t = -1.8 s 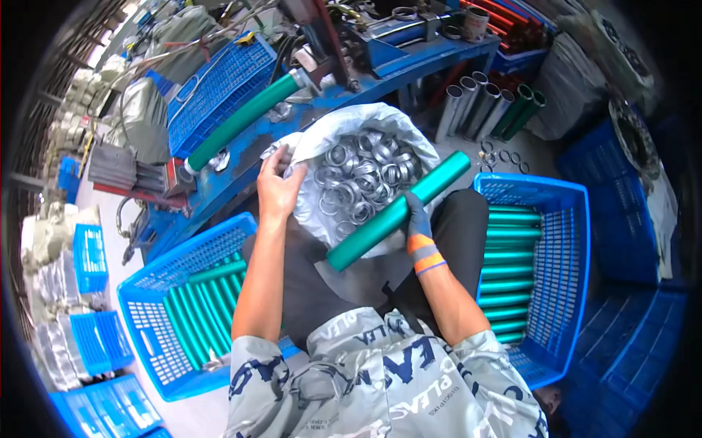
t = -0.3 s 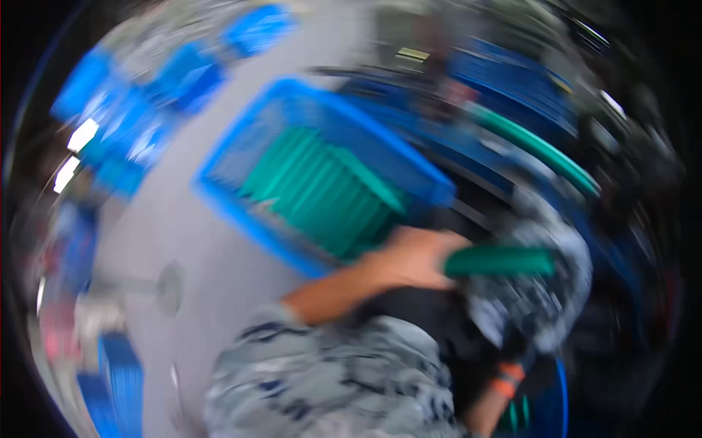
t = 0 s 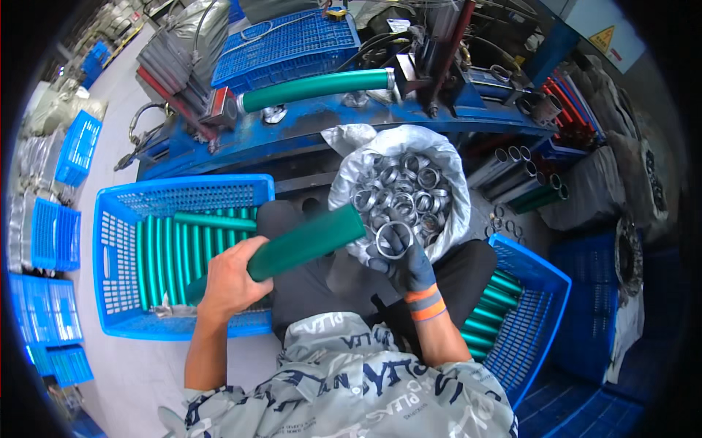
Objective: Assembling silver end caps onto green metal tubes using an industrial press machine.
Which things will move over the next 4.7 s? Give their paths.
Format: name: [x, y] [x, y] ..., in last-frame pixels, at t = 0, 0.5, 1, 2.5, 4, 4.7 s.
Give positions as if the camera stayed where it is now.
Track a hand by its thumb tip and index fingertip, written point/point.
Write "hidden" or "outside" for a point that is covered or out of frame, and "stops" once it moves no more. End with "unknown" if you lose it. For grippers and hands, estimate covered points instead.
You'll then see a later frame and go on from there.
green metal tube: [287, 252] [282, 266] [282, 267] [269, 250] [267, 251] [161, 172]
silver end cap: [394, 239] [386, 244] [372, 244] [153, 253] [164, 263] [95, 81]
silver end cap: hidden hidden hidden [386, 245] [374, 235] [236, 248]
left hand: [266, 275]/[264, 244] [260, 278]/[267, 252] [266, 278]/[273, 254] [237, 252]/[258, 236] [251, 253]/[263, 235] [177, 181]/[173, 163]
right hand: [412, 243]/[388, 212] [380, 275]/[389, 211] [371, 268]/[372, 226] [388, 261]/[393, 212] [364, 238]/[378, 197] [410, 150]/[407, 126]

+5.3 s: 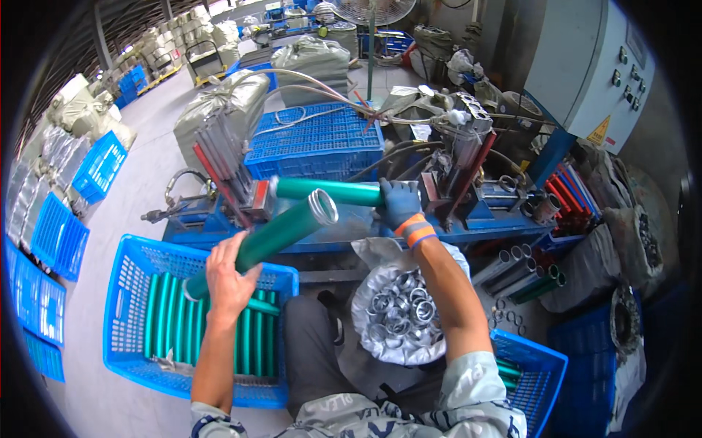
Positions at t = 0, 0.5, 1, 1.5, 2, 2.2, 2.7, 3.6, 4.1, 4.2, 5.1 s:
green metal tube: [259, 245] [340, 208] [340, 196] stops
green metal tube: [340, 192] [547, 233] [545, 290] [541, 296] [537, 308] [557, 362] [486, 413] hidden hidden hidden hidden
green metal tube: [250, 301] [250, 301] [250, 301] [250, 301] [250, 301] [250, 301] [250, 301] [250, 301] [250, 301] [250, 301] [223, 303]
silver end cap: [322, 207] [421, 207] [408, 195] stops
silver end cap: [191, 290] [256, 214] [269, 203] [266, 204] [267, 205] [275, 204] stops
left hand: [255, 268]/[241, 235] [342, 226]/[350, 196] [341, 210]/[350, 187] [341, 202]/[345, 190] [338, 207]/[340, 187] [340, 207]/[347, 190] [328, 230]/[319, 214] [263, 368]/[245, 365] [241, 312]/[233, 320] [256, 297]/[251, 305] [233, 308]/[227, 305]
right hand: [377, 214]/[383, 182] [497, 301]/[499, 279] [504, 344]/[498, 330] [505, 351]/[492, 335] [506, 355]/[500, 341] [515, 382]/[524, 375] [470, 407]/[466, 413] [484, 330]/[481, 323] [408, 321]/[410, 312] [420, 320]/[420, 313] [412, 325]/[415, 318]

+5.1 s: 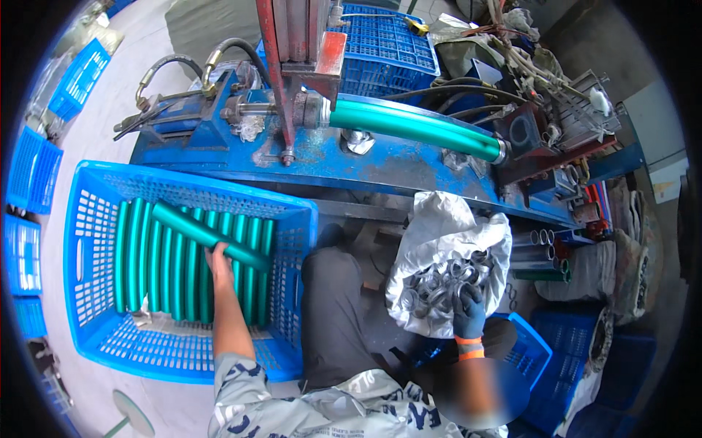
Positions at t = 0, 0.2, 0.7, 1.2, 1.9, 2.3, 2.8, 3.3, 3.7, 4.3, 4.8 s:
green metal tube: [213, 238] [199, 251] [403, 380] [415, 408] [449, 380] [419, 404] [398, 394] [382, 402] [361, 378] [394, 390] [393, 382]
silver end cap: hidden hidden [490, 352] [496, 377] [510, 324] [507, 374] [485, 351] [343, 281] [206, 366] [246, 420] [249, 414]
left hand: [225, 242]/[216, 235] [216, 248]/[203, 242] [359, 378]/[380, 345] [369, 399]/[399, 375] [405, 396]/[407, 352] [383, 396]/[400, 369] [370, 385]/[384, 358] [420, 396]/[394, 360] [324, 357]/[345, 334] [334, 367]/[335, 342] [336, 362]/[338, 335]
right hand: [455, 302]/[461, 295] [471, 299]/[477, 289] [491, 363]/[480, 310] [480, 391]/[492, 333] [471, 310]/[482, 289] [483, 395]/[501, 326] [471, 364]/[484, 310] [409, 304]/[414, 297] [437, 347]/[445, 332] [463, 371]/[471, 328] [461, 359]/[466, 322]

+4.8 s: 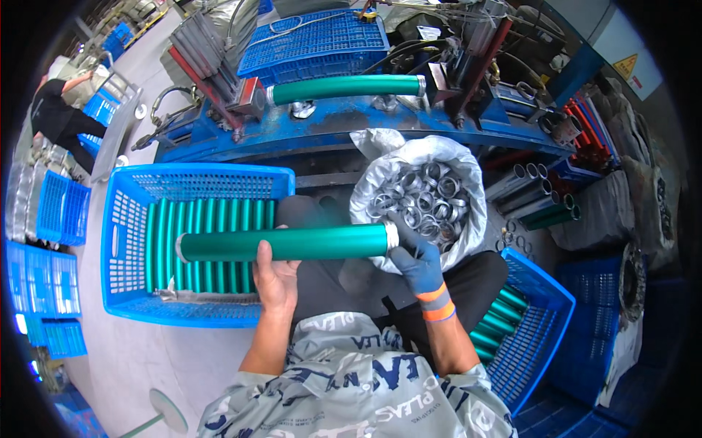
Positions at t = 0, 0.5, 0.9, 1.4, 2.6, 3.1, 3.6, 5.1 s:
green metal tube: [347, 85] [347, 85] [335, 80] [612, 171] [482, 358] [464, 341] hidden hidden
green metal tube: [287, 243] [265, 199] [260, 170] [339, 76] [325, 68] [338, 84] stops
silver end cap: [421, 85] [421, 85] [461, 145] [507, 244] [433, 354] hidden hidden hidden
silver end cap: [271, 95] [271, 95] [263, 86] hidden [526, 360] hidden hidden hidden
silver end cap: [181, 247] [188, 226] [172, 194] [254, 90] hidden [265, 96] stops
silver end cap: [392, 237] [339, 178] [357, 149] [422, 76] hidden hidden [413, 82] [413, 82]
left hand: [262, 243]/[271, 229] [225, 211]/[251, 201] [241, 179]/[259, 173] [338, 71]/[340, 76] [312, 69]/[314, 85] [264, 150]/[266, 155] [251, 279]/[237, 278] [224, 247]/[212, 249]
right hand: [390, 254]/[391, 217] [386, 113]/[396, 85] [384, 90]/[387, 60] [561, 228]/[551, 195] [462, 349]/[459, 356] [451, 318]/[452, 321] [522, 268]/[522, 260] [433, 235]/[437, 222]

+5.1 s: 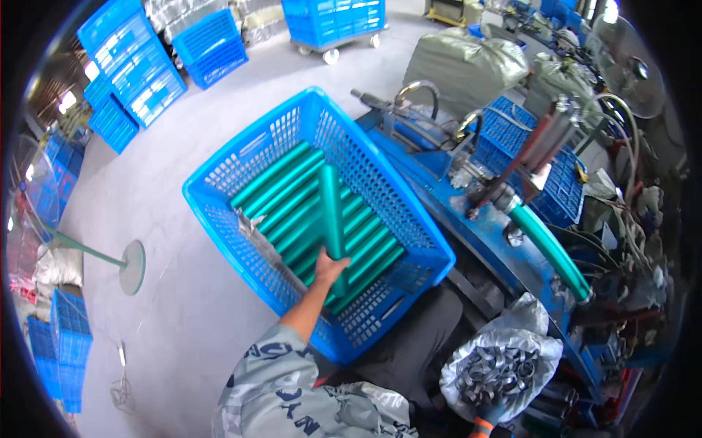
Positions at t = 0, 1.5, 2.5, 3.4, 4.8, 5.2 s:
green metal tube: [333, 228] [444, 370] [448, 339] [443, 346] [448, 359] [446, 359]
silver end cap: hidden [501, 403] [410, 232] [367, 289] [379, 286] [379, 289]
silver end cap: hidden hidden hidden [499, 393] [499, 410] [498, 409]
left hand: [349, 258]/[334, 244] [441, 386]/[478, 372] [479, 340]/[476, 328] [432, 330]/[440, 325] [451, 358]/[452, 350] [447, 358]/[449, 350]
right hand: [487, 394]/[497, 387] [489, 417]/[507, 389] [500, 405]/[504, 396] [503, 409]/[515, 388] [503, 413]/[519, 389] [498, 409]/[514, 389]

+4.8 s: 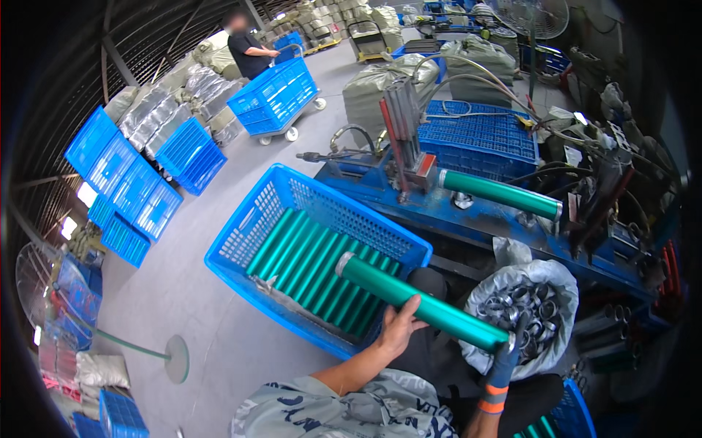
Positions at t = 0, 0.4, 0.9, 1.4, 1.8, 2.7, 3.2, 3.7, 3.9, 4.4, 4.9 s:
green metal tube: [426, 307] [427, 309] [426, 311] [429, 312] [428, 312] [423, 311] [415, 297] [435, 298] [439, 299] [440, 297] [464, 315]
silver end cap: [343, 264] [347, 269] [349, 273] [354, 273] [351, 274] [344, 272] [335, 273] [364, 268] [366, 266] [358, 246] [439, 254]
silver end cap: [511, 343] [512, 344] [510, 344] [516, 349] [512, 345] [506, 346] [492, 316] [500, 323] [506, 327] [524, 343] hidden
left hand: [418, 298]/[425, 297] [418, 301]/[424, 300] [421, 305]/[425, 303] [423, 306]/[431, 304] [422, 306]/[427, 306] [414, 304]/[420, 302] [388, 284]/[409, 287] [404, 283]/[422, 283] [419, 283]/[435, 286] [446, 301]/[448, 283] [450, 287]/[470, 217]
right hand: [511, 340]/[526, 318] [507, 341]/[522, 320] [511, 338]/[524, 318] [512, 346]/[531, 323] [513, 344]/[529, 323] [504, 341]/[515, 323] [549, 276]/[572, 239] [582, 225]/[598, 187] [596, 229]/[606, 188] [525, 340]/[524, 318] [499, 364]/[483, 354]

